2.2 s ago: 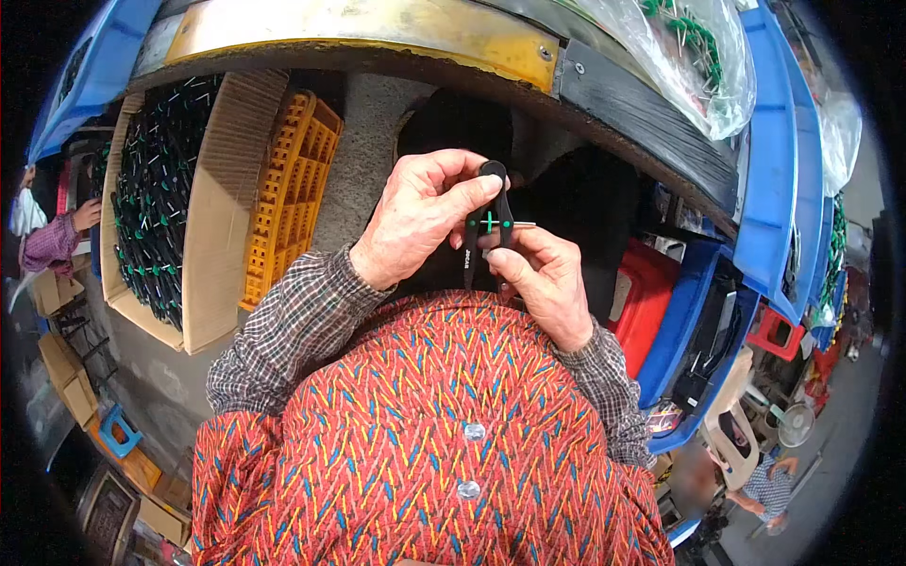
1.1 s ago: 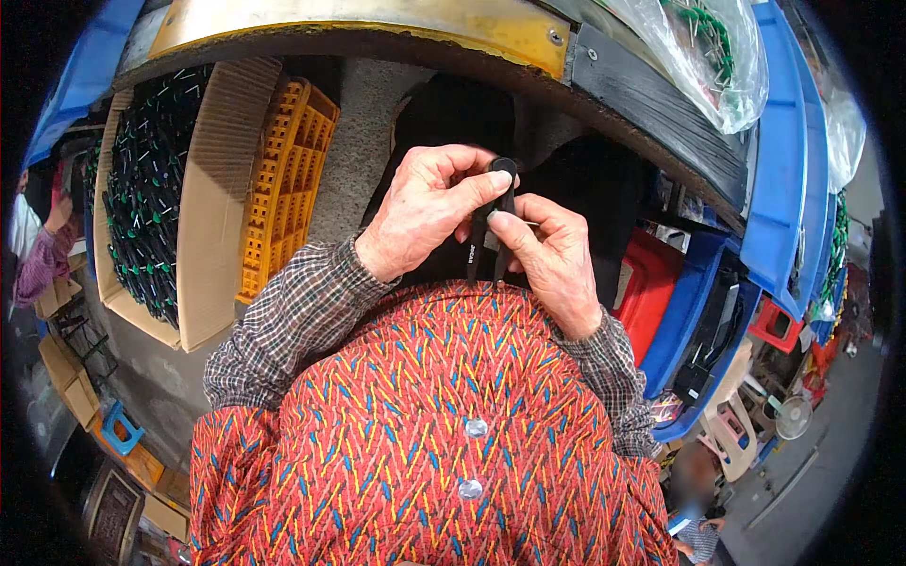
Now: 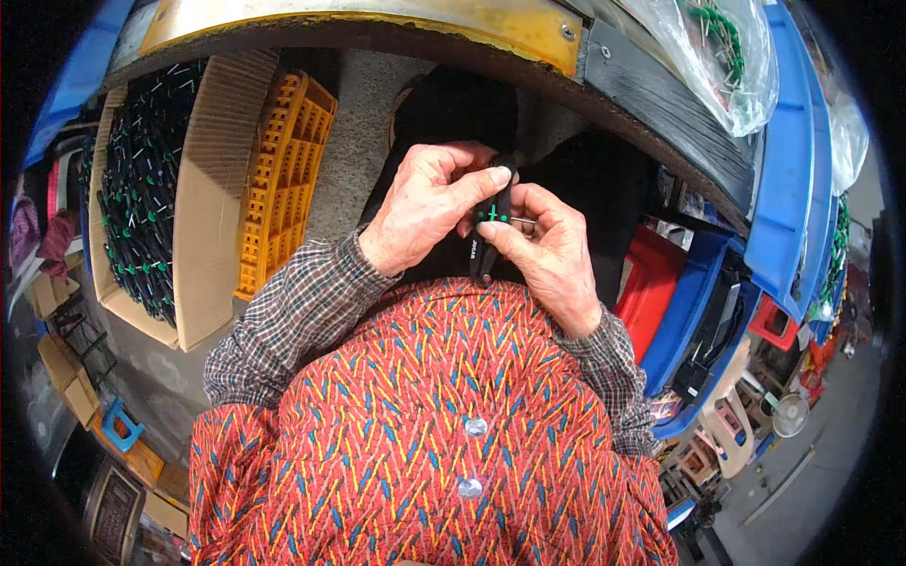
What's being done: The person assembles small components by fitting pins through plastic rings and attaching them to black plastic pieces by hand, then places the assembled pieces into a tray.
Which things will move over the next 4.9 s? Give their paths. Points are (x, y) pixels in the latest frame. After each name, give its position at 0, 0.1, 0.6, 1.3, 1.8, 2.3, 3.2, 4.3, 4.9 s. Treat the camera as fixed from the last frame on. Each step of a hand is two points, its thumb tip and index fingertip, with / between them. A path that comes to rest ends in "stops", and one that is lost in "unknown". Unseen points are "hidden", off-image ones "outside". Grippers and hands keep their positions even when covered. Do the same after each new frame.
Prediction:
black plastic compass with green wheel and metal pin: (491, 214) (490, 213) (491, 213) (497, 215) (495, 217) (496, 218) (501, 217) (516, 222) (514, 219)
left hand: (503, 177)/(511, 179) (503, 174)/(509, 178) (504, 174)/(510, 182) (510, 180)/(516, 183) (510, 184)/(516, 183) (511, 183)/(519, 183) (510, 185)/(519, 186) (517, 191)/(523, 193) (516, 190)/(521, 191)
right hand: (489, 222)/(489, 206) (485, 222)/(485, 209) (493, 212)/(490, 203) (490, 200)/(482, 215) (490, 219)/(484, 227) (491, 223)/(487, 228) (496, 214)/(498, 224) (514, 207)/(509, 225) (501, 222)/(513, 232)

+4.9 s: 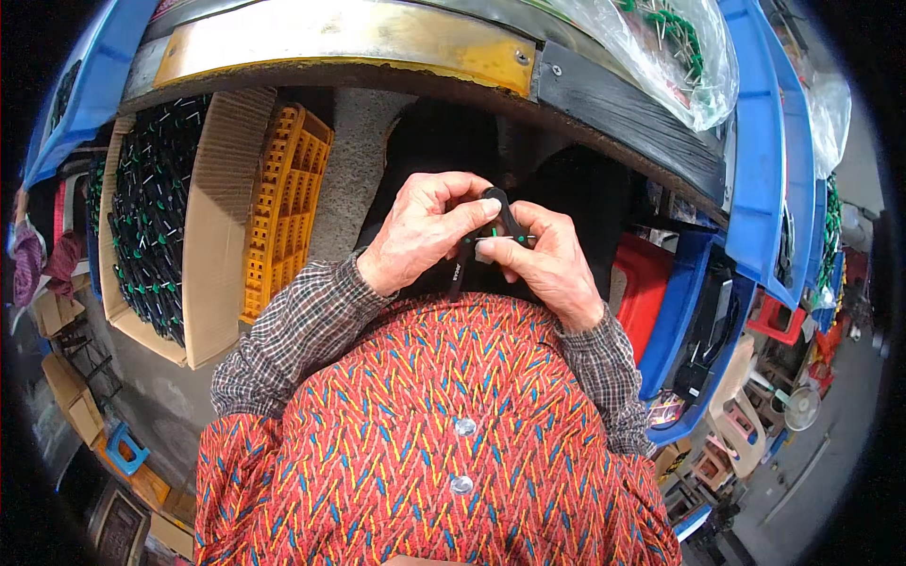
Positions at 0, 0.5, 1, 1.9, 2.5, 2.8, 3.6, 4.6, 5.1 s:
black plastic compass with green wheel and metal pin: (494, 232) (493, 231) (493, 230) (513, 225) (518, 226) (521, 226) (518, 222) (530, 236) (535, 240)
left hand: (493, 206)/(499, 207) (495, 209)/(499, 209) (499, 208)/(503, 208) (491, 233)/(491, 218) (493, 230)/(494, 217) (494, 231)/(494, 219) (492, 230)/(492, 214) (502, 247)/(495, 234) (509, 251)/(504, 236)
right hand: (482, 235)/(495, 245) (481, 242)/(488, 245) (489, 234)/(495, 249) (502, 232)/(499, 229) (509, 233)/(507, 229) (509, 239)/(506, 228) (511, 239)/(510, 235) (527, 247)/(521, 227) (537, 253)/(527, 239)

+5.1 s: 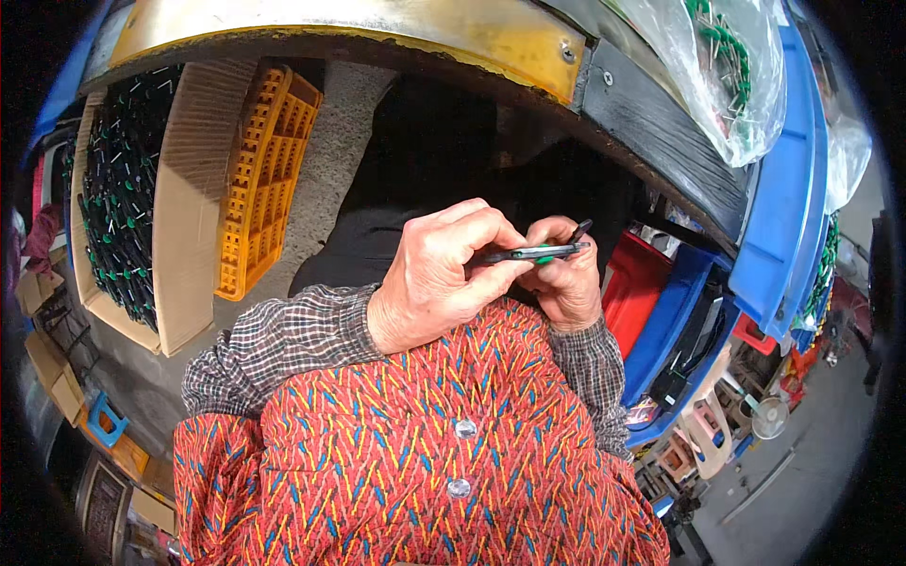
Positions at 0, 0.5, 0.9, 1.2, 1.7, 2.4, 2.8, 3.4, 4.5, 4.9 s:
black plastic compass with green wheel and metal pin: (542, 252) (543, 253) (542, 254) (541, 253) (542, 251) (541, 248) (543, 249) (543, 248) (504, 227) (517, 242)
left hand: (513, 264)/(510, 247) (520, 263)/(517, 244) (521, 261)/(518, 244) (521, 261)/(519, 244) (521, 258)/(522, 242) (521, 256)/(523, 239) (521, 256)/(523, 241) (513, 258)/(519, 231) (503, 239)/(506, 226) (501, 245)/(509, 232)
right hand: (541, 265)/(530, 244) (548, 264)/(529, 248) (549, 262)/(529, 251) (555, 252)/(528, 250) (546, 253)/(528, 243) (534, 268)/(536, 236) (539, 264)/(537, 236) (546, 254)/(532, 239) (535, 243)/(535, 231) (563, 255)/(548, 231)

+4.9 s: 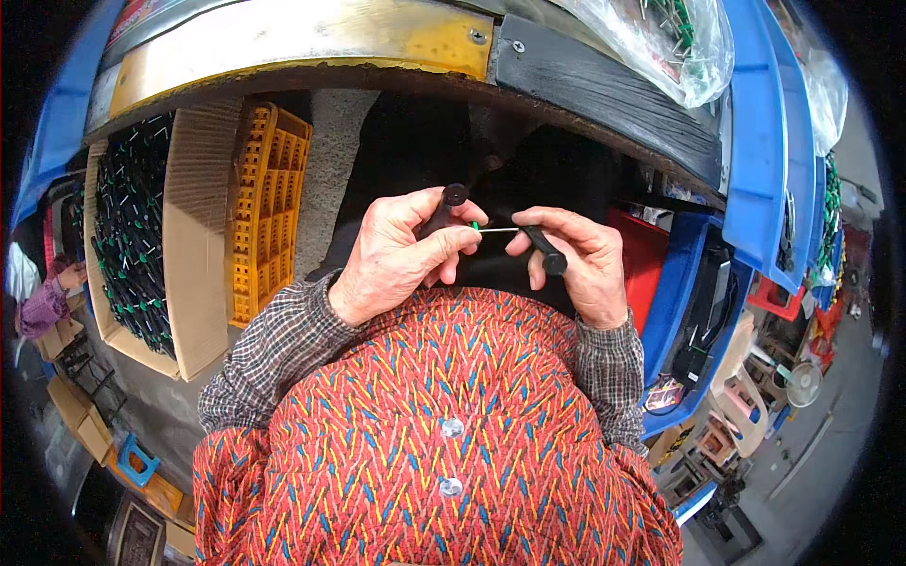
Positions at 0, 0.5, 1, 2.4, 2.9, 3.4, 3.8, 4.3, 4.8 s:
black plastic compass with green wheel and metal pin: (490, 229) (491, 237) (494, 242) (501, 236) (502, 236) (505, 235) (503, 233) (504, 235) (511, 242)
left hand: (471, 233)/(479, 220) (469, 244)/(478, 230) (471, 252)/(478, 240) (483, 242)/(487, 236) (482, 241)/(488, 235) (484, 242)/(488, 236) (483, 240)/(487, 237) (479, 248)/(484, 237) (466, 263)/(489, 248)
right hand: (539, 235)/(520, 215) (536, 247)/(536, 213) (529, 256)/(527, 239) (526, 252)/(528, 232) (521, 252)/(524, 233) (519, 250)/(518, 231) (523, 247)/(520, 228) (520, 240)/(514, 234) (521, 237)/(510, 244)

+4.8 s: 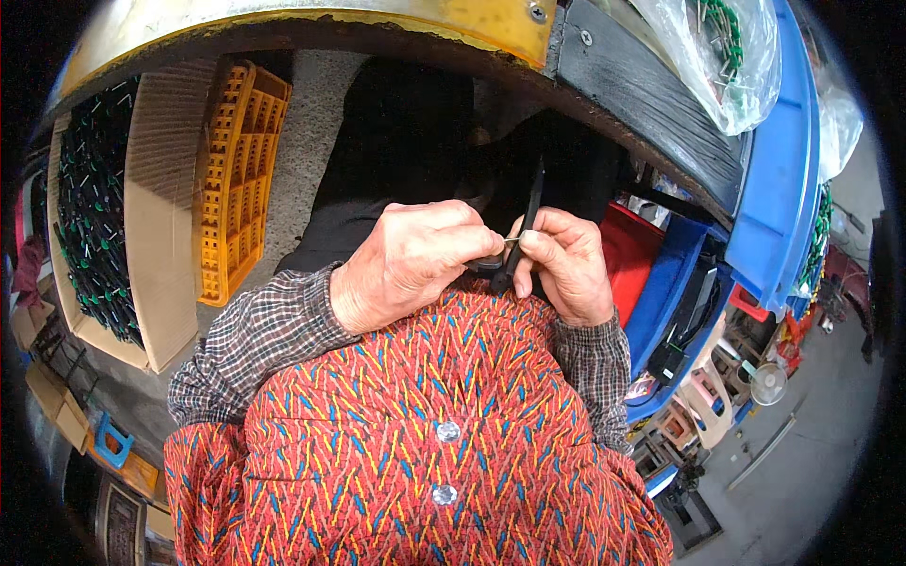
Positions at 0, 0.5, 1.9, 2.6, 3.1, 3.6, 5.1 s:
black plastic compass with green wheel and metal pin: (515, 239) (517, 242) (508, 248) (505, 221) (500, 201) (480, 196) (477, 191)
left hand: (465, 259)/(493, 247) (467, 264)/(495, 254) (471, 277)/(494, 259) (478, 225)/(497, 214) (488, 219)/(499, 199) (471, 194)/(485, 184) (480, 198)/(492, 128)
right hand: (525, 235)/(513, 239) (525, 239)/(515, 246) (520, 241)/(517, 211) (537, 221)/(525, 197) (530, 213)/(525, 205) (520, 213)/(515, 209) (440, 263)/(526, 152)

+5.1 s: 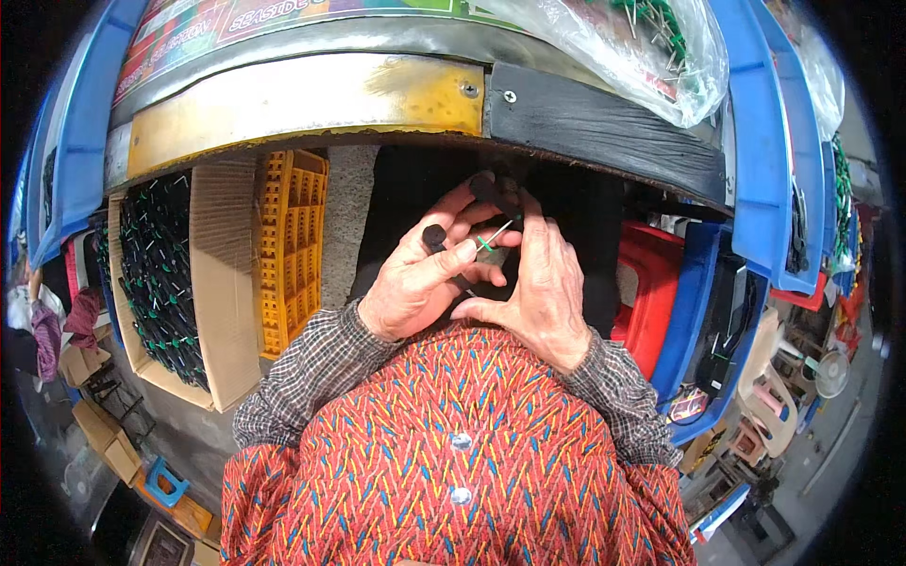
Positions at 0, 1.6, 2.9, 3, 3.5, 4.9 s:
black plastic compass with green wheel and metal pin: (480, 239) (474, 246) (485, 241) (482, 240) (474, 251) (465, 261)
left hand: (474, 246)/(484, 182) (477, 221)/(478, 193) (476, 242)/(471, 211) (466, 244)/(466, 214) (461, 241)/(468, 213) (464, 222)/(475, 222)
right hand: (463, 306)/(517, 198) (469, 286)/(498, 220) (481, 275)/(498, 250) (480, 275)/(491, 248) (494, 255)/(484, 274) (469, 265)/(467, 260)

